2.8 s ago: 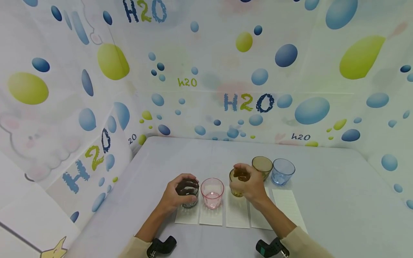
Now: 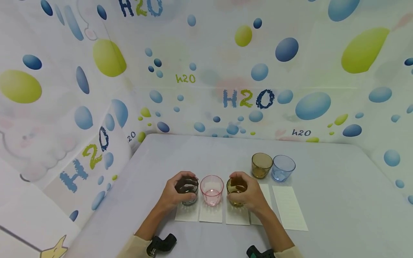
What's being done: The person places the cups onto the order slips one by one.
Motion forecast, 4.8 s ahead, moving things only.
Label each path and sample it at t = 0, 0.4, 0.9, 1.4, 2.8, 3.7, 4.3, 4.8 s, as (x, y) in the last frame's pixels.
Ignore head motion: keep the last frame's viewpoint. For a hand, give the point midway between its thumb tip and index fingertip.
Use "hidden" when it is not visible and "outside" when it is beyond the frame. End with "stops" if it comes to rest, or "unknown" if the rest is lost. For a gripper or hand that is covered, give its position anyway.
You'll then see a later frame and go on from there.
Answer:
amber glass cup: (261, 166) (261, 166) (261, 166) (261, 166) (260, 165) (260, 162) (261, 159) (265, 156)
right hand: (224, 187) (224, 187) (224, 183) (238, 167) (256, 162) (255, 159) (257, 155) (259, 153)

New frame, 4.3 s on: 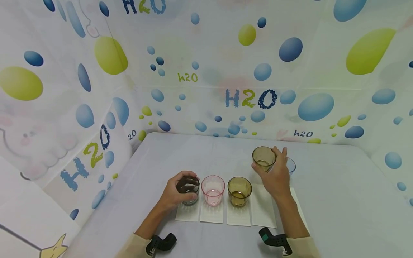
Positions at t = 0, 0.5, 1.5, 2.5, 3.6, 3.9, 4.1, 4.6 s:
amber glass cup: (263, 159) (268, 157) (272, 164) (269, 177) (267, 188) (265, 189) stops
right hand: (259, 155) (261, 154) (265, 159) (264, 172) (261, 183) (260, 185) (259, 187) (259, 189)

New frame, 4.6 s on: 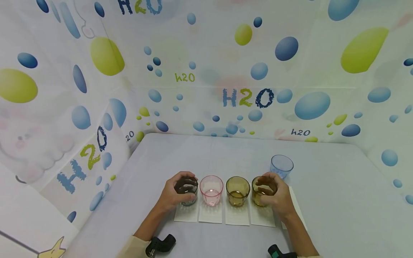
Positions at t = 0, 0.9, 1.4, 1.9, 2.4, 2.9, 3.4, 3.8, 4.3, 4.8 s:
right hand: (257, 188) (257, 190) (254, 190) (260, 179) (264, 171) (271, 165) (270, 160) (273, 158) (272, 155) (272, 154)

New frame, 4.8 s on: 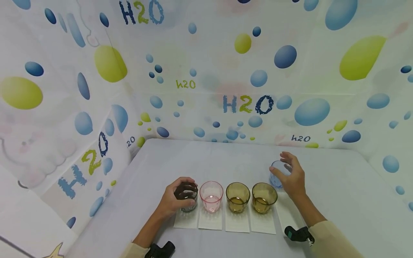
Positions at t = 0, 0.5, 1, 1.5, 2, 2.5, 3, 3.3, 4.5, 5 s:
right hand: (272, 160) (271, 161) (271, 163) (271, 165) (271, 165) (272, 165) (272, 165) (271, 166) (276, 167) (278, 170)

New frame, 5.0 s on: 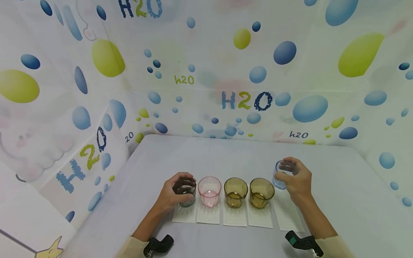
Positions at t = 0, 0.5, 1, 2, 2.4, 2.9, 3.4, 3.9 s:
blue glass cup: (284, 175) (287, 178) (290, 184) (290, 191) (289, 193) stops
right hand: (275, 168) (277, 171) (280, 177) (280, 185) (279, 186) stops

